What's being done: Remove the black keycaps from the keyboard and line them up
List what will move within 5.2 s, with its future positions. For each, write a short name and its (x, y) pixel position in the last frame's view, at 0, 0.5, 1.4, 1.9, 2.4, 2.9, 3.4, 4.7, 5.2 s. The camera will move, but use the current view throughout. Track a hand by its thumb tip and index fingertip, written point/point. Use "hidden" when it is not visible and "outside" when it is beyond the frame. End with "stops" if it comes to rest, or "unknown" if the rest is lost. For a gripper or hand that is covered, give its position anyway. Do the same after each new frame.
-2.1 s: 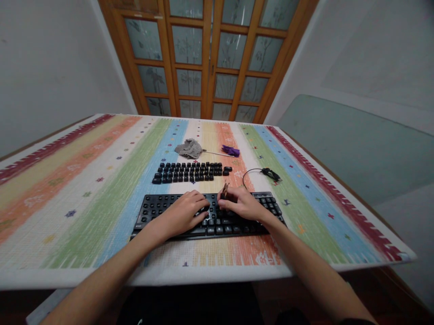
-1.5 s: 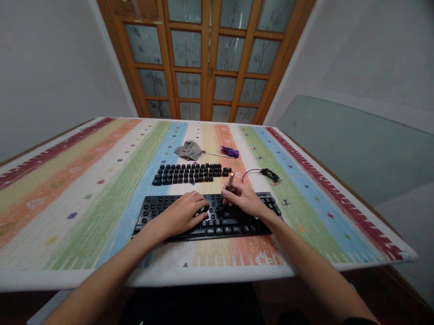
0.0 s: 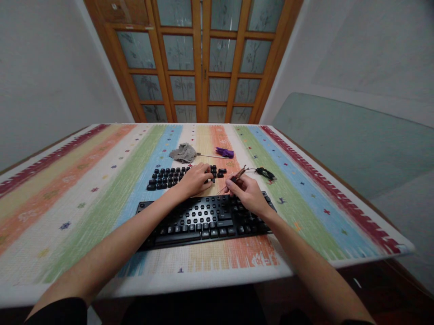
metal keycap puller with dark handle: (235, 179) (236, 178) (235, 180) (236, 194) (236, 195) (233, 213) (230, 212) (226, 216) (227, 215)
left hand: (212, 182)/(211, 182) (212, 181)/(211, 182) (210, 182)/(210, 181) (214, 204)/(216, 201) (222, 220)/(221, 218) stops
right hand: (225, 182)/(227, 185) (226, 183)/(227, 184) (226, 185)/(226, 187) (232, 208)/(232, 204) (233, 197)/(235, 198) (232, 214)/(231, 215) (230, 219)/(229, 216) (229, 217)/(229, 213) (228, 218)/(229, 212)

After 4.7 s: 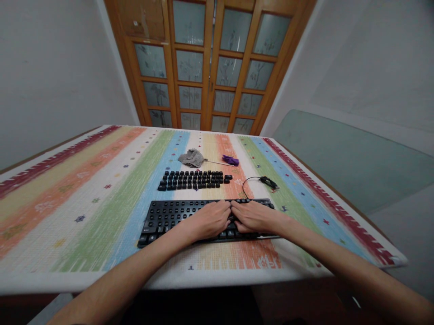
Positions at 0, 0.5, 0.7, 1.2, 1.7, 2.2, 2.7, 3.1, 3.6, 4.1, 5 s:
metal keycap puller with dark handle: (233, 219) (233, 219) (233, 217) (238, 201) (236, 188) (233, 188) (233, 187) (214, 190) (171, 197) (156, 227) (150, 237)
long black keycap: (231, 224) (231, 224) (231, 223) (226, 202) (229, 187) (227, 187) (227, 186) (218, 186) stops
left hand: (230, 222)/(228, 218) (229, 220)/(227, 219) (229, 221)/(228, 218) (222, 205)/(221, 202) (173, 183)/(175, 180) (156, 184)/(158, 181) (155, 184)/(157, 182) (156, 186)/(158, 187) (148, 230)/(149, 223) (145, 234)/(147, 236) (142, 234)/(144, 237)
right hand: (235, 220)/(235, 216) (234, 221)/(234, 216) (236, 221)/(236, 216) (232, 206)/(230, 202) (232, 189)/(230, 187) (232, 188)/(229, 186) (232, 188)/(231, 187) (220, 180)/(221, 188) (166, 202)/(171, 211) (156, 232)/(160, 231) (148, 240)/(157, 226)

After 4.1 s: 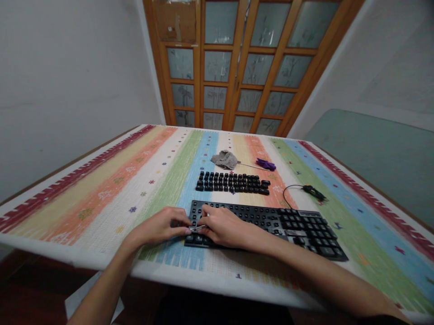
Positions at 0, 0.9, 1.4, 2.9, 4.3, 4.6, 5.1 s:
metal keycap puller with dark handle: (200, 227) (193, 235) (193, 237) (193, 230) (221, 178) (222, 194) (220, 208)
wide black keycap: (193, 230) (191, 232) (190, 231) (190, 230) (200, 193) stops
left hand: (192, 232)/(192, 234) (188, 231)/(188, 235) (186, 230)/(190, 233) (185, 233)/(191, 232) (196, 194)/(197, 195) stops
right hand: (201, 232)/(203, 231) (193, 238)/(198, 225) (193, 236)/(197, 224) (192, 237)/(197, 225) (212, 179)/(216, 190) (209, 204)/(211, 205) (210, 222)/(211, 218)

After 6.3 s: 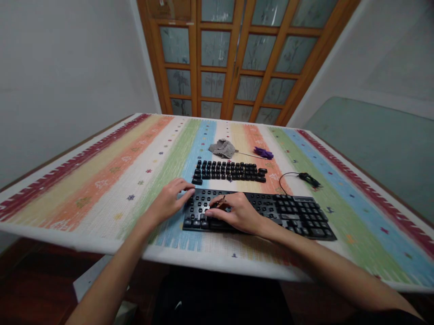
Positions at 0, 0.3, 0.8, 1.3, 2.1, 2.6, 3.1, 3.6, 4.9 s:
metal keycap puller with dark handle: (216, 203) (207, 201) (205, 190) (211, 185) (235, 205) (237, 207) (240, 200) (243, 198) (242, 196)
small black keycap: (187, 222) hidden hidden hidden (217, 207) (218, 209) (214, 206) (214, 201) (205, 182)
left hand: (193, 191)/(195, 191) (194, 211)/(201, 206) (196, 219)/(203, 212) (203, 219)/(203, 209) (213, 213)/(211, 207) (216, 210)/(213, 201) (215, 209)/(215, 202) (214, 204)/(218, 201) (206, 184)/(205, 183)
right hand: (206, 214)/(209, 213) (198, 210)/(203, 209) (195, 194)/(203, 200) (201, 191)/(205, 197) (229, 214)/(223, 206) (232, 214)/(226, 205) (235, 205)/(230, 199) (231, 204)/(229, 198) (231, 200)/(229, 197)

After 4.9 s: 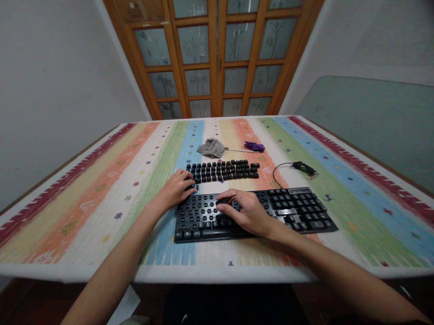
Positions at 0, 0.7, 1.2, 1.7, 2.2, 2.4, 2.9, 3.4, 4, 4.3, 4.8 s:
metal keycap puller with dark handle: (230, 200) (229, 202) (229, 203) (229, 203) (224, 207) (221, 208) (213, 209) (212, 209) (212, 210) (209, 214) (200, 205)
left hand: (196, 189)/(196, 188) (196, 189)/(195, 187) (195, 189)/(195, 186) (192, 188)/(192, 184) (188, 190)/(187, 186) (189, 190)/(188, 187) (187, 191)/(187, 187) (187, 190)/(187, 187) (187, 189)/(185, 186) (194, 196)/(191, 195) (195, 199)/(192, 199)
right hand: (218, 206)/(217, 203) (217, 209)/(215, 205) (217, 210)/(215, 207) (217, 210)/(215, 206) (212, 216)/(211, 212) (209, 216)/(210, 212) (202, 218)/(205, 217) (201, 218)/(205, 216) (201, 219)/(204, 218) (198, 224)/(202, 222) (191, 217)/(198, 214)

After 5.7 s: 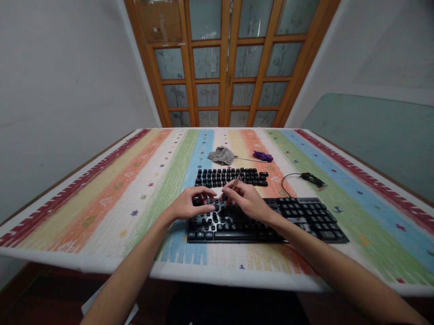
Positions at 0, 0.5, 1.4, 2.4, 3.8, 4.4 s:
metal keycap puller with dark handle: (231, 188) (232, 191) (236, 189) (237, 191) (236, 192) (235, 198)
small black keycap: (222, 199) (217, 197) (211, 190) stops
left hand: (215, 208)/(216, 198) (215, 210)/(216, 198) (210, 193)/(210, 191) stops
right hand: (224, 190)/(223, 196) (224, 196)/(221, 196) (226, 193)/(226, 195) (226, 196)/(227, 200) (226, 196)/(226, 197) (225, 207)/(225, 208)

